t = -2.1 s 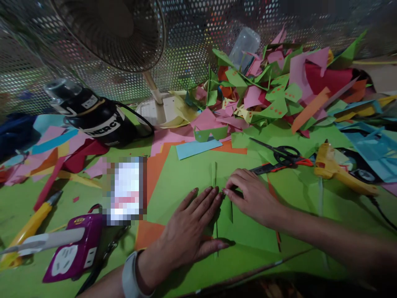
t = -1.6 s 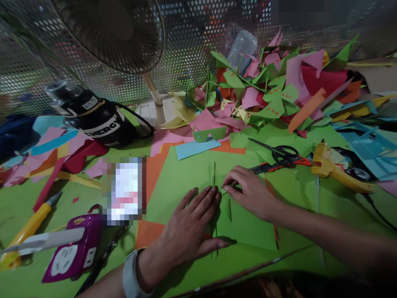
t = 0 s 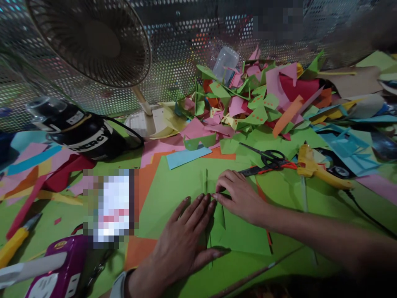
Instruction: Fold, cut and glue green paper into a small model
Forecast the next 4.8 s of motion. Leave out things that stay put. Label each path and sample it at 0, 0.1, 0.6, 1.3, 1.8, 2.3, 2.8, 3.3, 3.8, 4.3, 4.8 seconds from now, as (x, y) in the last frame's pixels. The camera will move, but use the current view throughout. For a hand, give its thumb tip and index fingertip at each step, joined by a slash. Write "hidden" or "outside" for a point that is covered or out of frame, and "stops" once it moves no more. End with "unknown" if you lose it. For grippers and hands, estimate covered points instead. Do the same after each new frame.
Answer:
folded green paper model: (214, 207) (214, 207) (215, 208) (215, 212) (210, 214) (211, 215) (211, 213) (215, 216) stops
left hand: (221, 258)/(217, 204) (220, 257)/(218, 205) (221, 257)/(217, 204) (220, 255)/(216, 206) (214, 198)/(197, 214) (215, 207)/(198, 216) (208, 207)/(203, 216) (213, 228)/(212, 208) (219, 245)/(217, 216) (222, 256)/(217, 218) (219, 254)/(212, 227)
right hand: (216, 195)/(217, 194) (216, 194)/(217, 193) (219, 197)/(217, 194) (222, 197)/(213, 192) (222, 195)/(213, 191) (221, 195)/(212, 190) (225, 188)/(214, 186) (241, 177)/(230, 173) (221, 214)/(224, 203) (223, 209)/(217, 200) (226, 210)/(222, 214)

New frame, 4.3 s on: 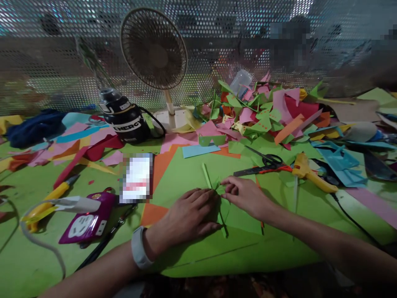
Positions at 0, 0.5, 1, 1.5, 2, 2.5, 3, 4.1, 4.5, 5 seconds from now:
left hand: (220, 228)/(218, 201) (218, 227)/(213, 209) (218, 227)/(216, 202) (218, 227)/(216, 201) (215, 229)/(214, 205) (219, 222)/(219, 194) (223, 230)/(220, 199) (224, 231)/(220, 201) (223, 233)/(220, 198) (219, 188)/(203, 197)
right hand: (225, 194)/(220, 187) (227, 196)/(223, 200) (222, 195)/(224, 193) (223, 195)/(221, 195) (227, 196)/(225, 200) (226, 199)/(226, 202) (230, 206)/(227, 204) (223, 195)/(233, 202) (216, 197)/(232, 202) (221, 195)/(232, 202)

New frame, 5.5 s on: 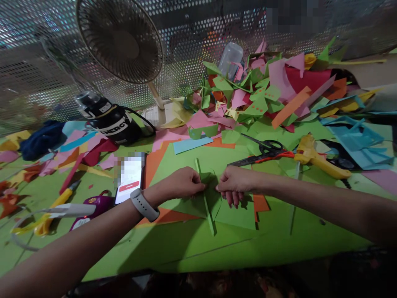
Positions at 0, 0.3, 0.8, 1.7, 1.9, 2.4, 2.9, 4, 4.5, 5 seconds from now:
folded green paper model: (209, 192) (209, 193) (210, 192) (189, 162) (194, 148) (189, 151) (197, 164) stops
left hand: (206, 188)/(195, 197) (204, 189)/(195, 198) (204, 189)/(198, 197) (151, 166)/(152, 173) (163, 170)/(163, 182) (192, 147)/(198, 145) (201, 159)/(205, 164) (199, 160)/(202, 166) (204, 164)/(210, 166) (203, 171)/(203, 172)
right hand: (215, 190)/(224, 197) (216, 191)/(224, 197) (216, 190)/(225, 198) (208, 151)/(204, 156) (223, 142)/(217, 145) (216, 178)/(202, 170) (214, 180)/(201, 182) (212, 190)/(204, 179) (208, 178)/(214, 180) (210, 167)/(219, 173)

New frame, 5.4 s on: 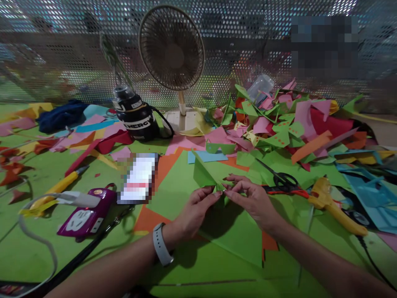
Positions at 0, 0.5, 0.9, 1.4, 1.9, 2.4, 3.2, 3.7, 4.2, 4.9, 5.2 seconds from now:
folded green paper model: (213, 181) (211, 181) (210, 180) (208, 179) (206, 181) (221, 195) (217, 185) (222, 193) (220, 184) (224, 197) (223, 196)
left hand: (222, 194)/(217, 192) (223, 193)/(220, 192) (226, 192)/(227, 192) (225, 190)/(226, 193) (222, 188)/(224, 185) (223, 189)/(221, 188) (232, 198)/(231, 209) (216, 214)/(211, 220) (218, 177)/(211, 190) (222, 192)/(216, 201) (222, 192)/(216, 200)
right hand: (225, 192)/(232, 198) (224, 192)/(231, 198) (224, 194)/(229, 200) (223, 196)/(228, 201) (220, 197)/(221, 199) (225, 196)/(227, 206) (234, 189)/(226, 186) (235, 190)/(238, 191) (223, 200)/(228, 206) (230, 216)/(217, 216) (231, 226)/(219, 216)

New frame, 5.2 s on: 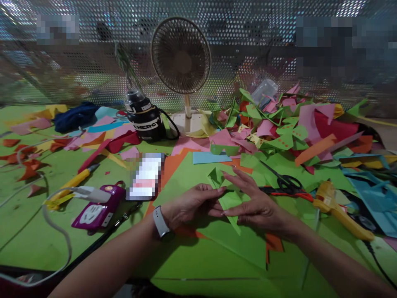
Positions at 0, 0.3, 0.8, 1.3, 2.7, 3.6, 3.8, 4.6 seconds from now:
folded green paper model: (227, 195) (225, 189) (226, 181) (228, 182) (225, 181) (220, 179) stops
left hand: (227, 191)/(220, 198) (229, 187)/(217, 201) (225, 186)/(222, 190) (227, 188)/(226, 194) (231, 192)/(229, 198) (225, 186)/(224, 187) stops
right hand: (235, 224)/(223, 214) (228, 215)/(222, 214) (231, 197)/(235, 206) (231, 200)/(235, 208) (229, 201)/(235, 210) (234, 188)/(236, 190) (223, 196)/(227, 205) (231, 189)/(240, 202)

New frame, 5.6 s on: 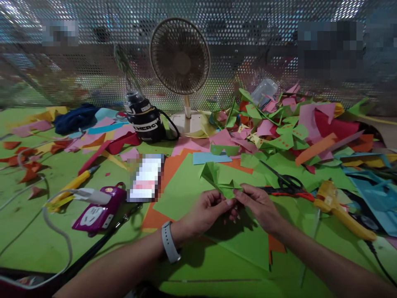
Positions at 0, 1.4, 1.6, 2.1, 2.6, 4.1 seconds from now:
folded green paper model: (220, 182) (230, 196) (230, 215) (213, 182) (211, 174) (214, 176)
left hand: (240, 200)/(235, 211) (229, 198)/(224, 203) (221, 214)/(208, 210) (196, 186)/(200, 188) (199, 178)/(201, 178) (200, 161)/(200, 158)
right hand: (231, 193)/(236, 206) (240, 211)/(230, 196) (248, 202)/(234, 186) (229, 190)/(233, 191) (224, 179)/(223, 179) (349, 224)/(337, 209)

